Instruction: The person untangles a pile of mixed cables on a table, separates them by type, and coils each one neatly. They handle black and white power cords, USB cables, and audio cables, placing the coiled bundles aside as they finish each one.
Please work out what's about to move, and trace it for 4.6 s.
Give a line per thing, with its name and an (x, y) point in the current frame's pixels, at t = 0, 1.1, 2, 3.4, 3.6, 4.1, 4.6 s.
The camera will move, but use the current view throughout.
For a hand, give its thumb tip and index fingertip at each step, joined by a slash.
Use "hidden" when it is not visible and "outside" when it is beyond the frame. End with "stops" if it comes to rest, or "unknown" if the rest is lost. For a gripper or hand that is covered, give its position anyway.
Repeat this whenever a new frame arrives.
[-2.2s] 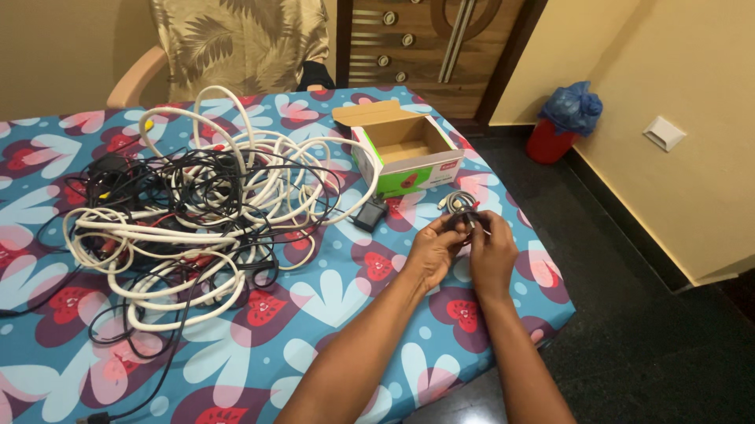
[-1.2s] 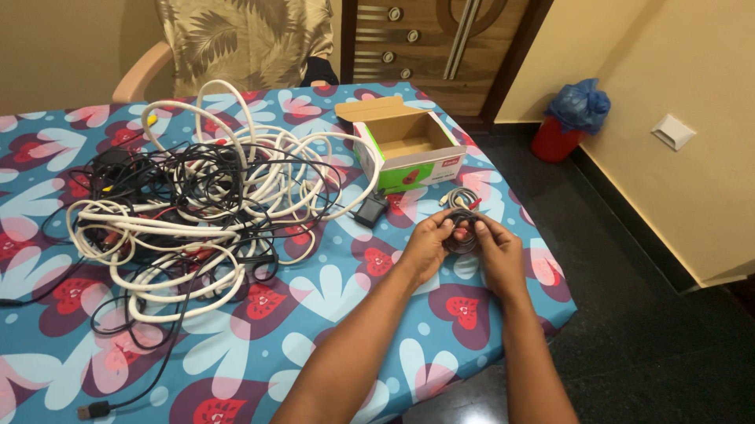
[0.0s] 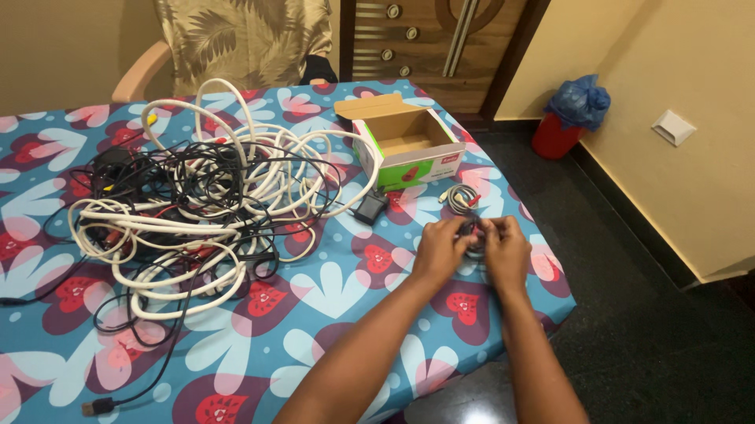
small coiled black cable: (473, 237) (490, 240) (473, 231) stops
tangled pile of black and white cables: (203, 205) (203, 205) (203, 205) (175, 211) (162, 216) (48, 220) (48, 220)
thin black cable: hidden hidden hidden (318, 99) (304, 136) (246, 132) (274, 122)
left hand: (473, 239)/(467, 219) (488, 249)/(483, 222) (438, 238)/(445, 218) (236, 272)/(218, 247) (258, 234)/(251, 216) (176, 54)/(183, 40) (249, 142)/(185, 47)
right hand: (485, 220)/(488, 224) (501, 220)/(504, 226) (533, 210)/(523, 214) (425, 20)/(417, 41) (352, 98)/(349, 108) (284, 196)/(284, 180) (287, 88)/(282, 105)

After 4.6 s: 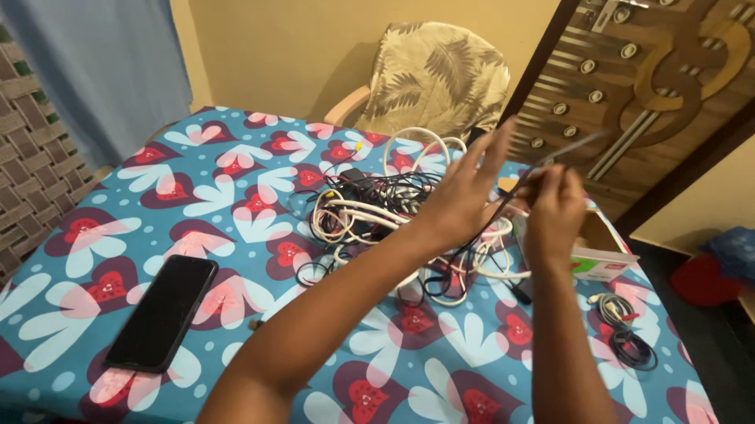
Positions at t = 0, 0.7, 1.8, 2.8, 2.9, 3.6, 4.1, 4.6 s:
tangled pile of black and white cables: (395, 218) (382, 214) (380, 216) (385, 207) (389, 209) (375, 213) (370, 214) (385, 206)
thin black cable: (513, 194) (586, 191) (505, 226) (549, 226) (537, 234) (411, 331) (386, 331) (386, 331)
left hand: (510, 207)/(512, 136) (415, 255)/(422, 236) (424, 247)/(428, 227) (401, 187)/(400, 166) (391, 194)/(383, 172) (365, 230)/(360, 217) (359, 217)/(356, 202) (375, 168)/(371, 167)
right hand: (539, 174)/(525, 184) (733, 135)/(706, 160) (533, 199)/(525, 194) (633, 208)/(621, 207) (640, 213)/(628, 214) (430, 221)/(436, 218) (414, 218)/(414, 212) (426, 219)/(422, 211)

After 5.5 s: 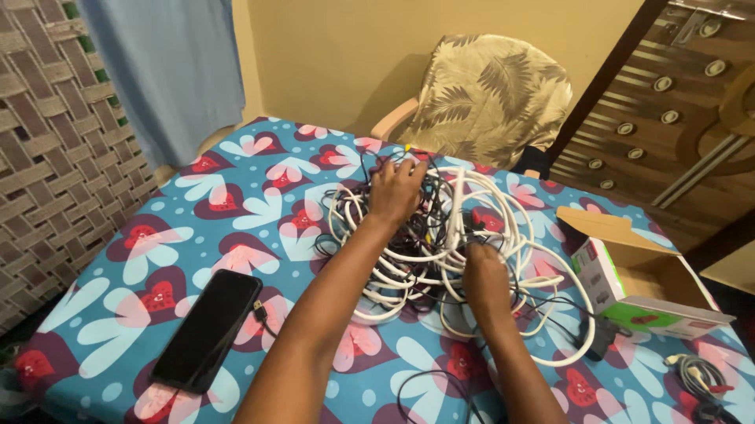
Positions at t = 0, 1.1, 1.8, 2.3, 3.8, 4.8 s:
tangled pile of black and white cables: (431, 236) (414, 251) (420, 267) (422, 284) (438, 310) (443, 293)
black audio cable with red and yellow plugs: hidden hidden hidden hidden (517, 184) (577, 315)
left hand: (414, 188)/(419, 168) (386, 246)/(398, 237) (392, 242)/(397, 224) (397, 246)/(403, 221) (491, 189)/(482, 178) (461, 190)/(463, 178)
right hand: (474, 258)/(470, 252) (405, 187)/(407, 181) (449, 267)/(452, 254) (514, 246)/(514, 246) (541, 190)/(528, 198) (576, 264)/(564, 216)

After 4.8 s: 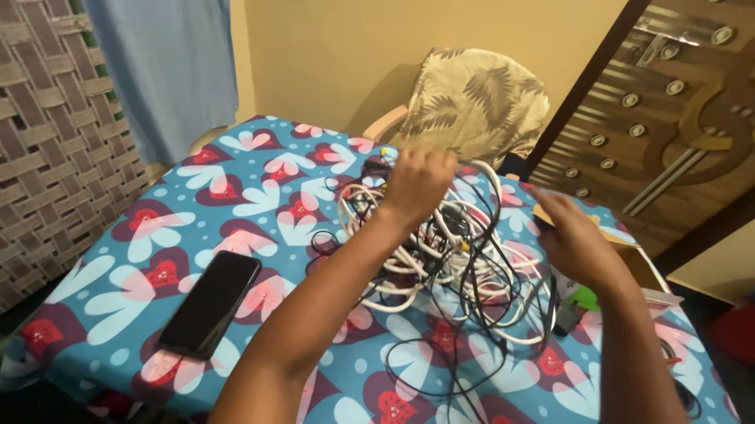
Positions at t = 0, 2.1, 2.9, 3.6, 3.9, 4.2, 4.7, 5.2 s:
tangled pile of black and white cables: (431, 241) (409, 239) (428, 242) stops
black audio cable with red and yellow plugs: (545, 277) (628, 245) (616, 247) (654, 266) (612, 274) (566, 282) (588, 283) (575, 262)
left hand: (446, 168)/(449, 158) (431, 216)/(430, 217) (569, 186)/(572, 186) (484, 243)/(486, 237) (478, 182)/(478, 177) (537, 255)/(549, 191) (476, 359)/(544, 334) (524, 254)/(509, 254)
right hand: (545, 233)/(535, 191) outside (626, 271)/(629, 240) outside unknown

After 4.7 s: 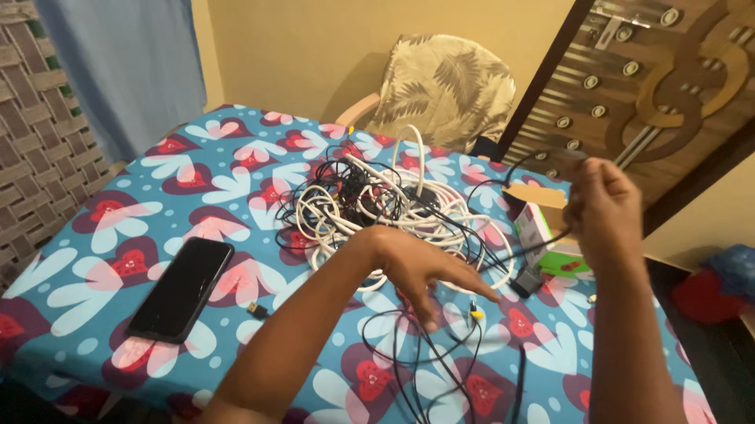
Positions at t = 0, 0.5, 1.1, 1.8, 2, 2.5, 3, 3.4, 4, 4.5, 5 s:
black audio cable with red and yellow plugs: (537, 245) (527, 228) (504, 236) (497, 246) (488, 249) (494, 250) (454, 181) (387, 131) (470, 248) (418, 226) (492, 237)
left hand: (435, 321)/(496, 293) (479, 223)/(468, 226) (454, 203)/(458, 221) (421, 184)/(428, 179) (415, 170)/(423, 167) (456, 260)/(459, 278) (351, 124)/(366, 126) (316, 120)/(328, 127) (470, 223)/(474, 240) (410, 171)/(417, 166) (445, 241)/(436, 248)
right hand: (585, 165)/(565, 173) (605, 183)/(598, 185) (541, 220)/(547, 199) (482, 250)/(477, 234) (494, 246)/(486, 233) (519, 240)/(516, 227) (514, 240)/(512, 230) (518, 242)/(514, 228) (464, 251)/(466, 231) (443, 269)/(437, 288) (602, 234)/(572, 229)

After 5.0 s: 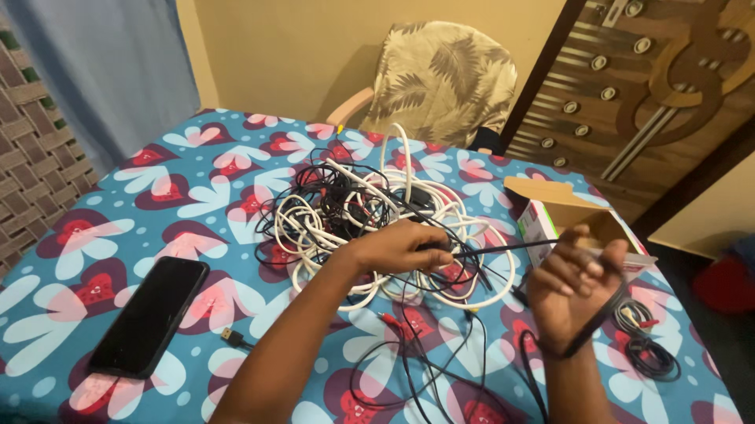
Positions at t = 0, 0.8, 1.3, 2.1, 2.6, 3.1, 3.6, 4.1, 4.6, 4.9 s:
black audio cable with red and yellow plugs: (495, 249) (456, 253) (374, 175) (452, 228) (430, 181) (457, 239) (377, 168) (343, 158) (451, 232) (420, 194)
left hand: (443, 252)/(434, 260) (458, 226)/(460, 248) (336, 138)/(354, 134) (454, 237)/(446, 233) (400, 185)/(394, 205) (459, 212)/(469, 235) (344, 141)/(368, 134) (313, 139)/(327, 124) (454, 245)/(454, 238) (424, 206)/(427, 204)
right hand: (622, 244)/(587, 241) (455, 270)/(465, 241) (461, 265)/(466, 249) (580, 268)/(556, 280) (592, 239)/(572, 250) (456, 265)/(457, 244) (468, 262)/(467, 254) (474, 267)/(468, 253) (574, 267)/(574, 284) (587, 255)/(548, 234)

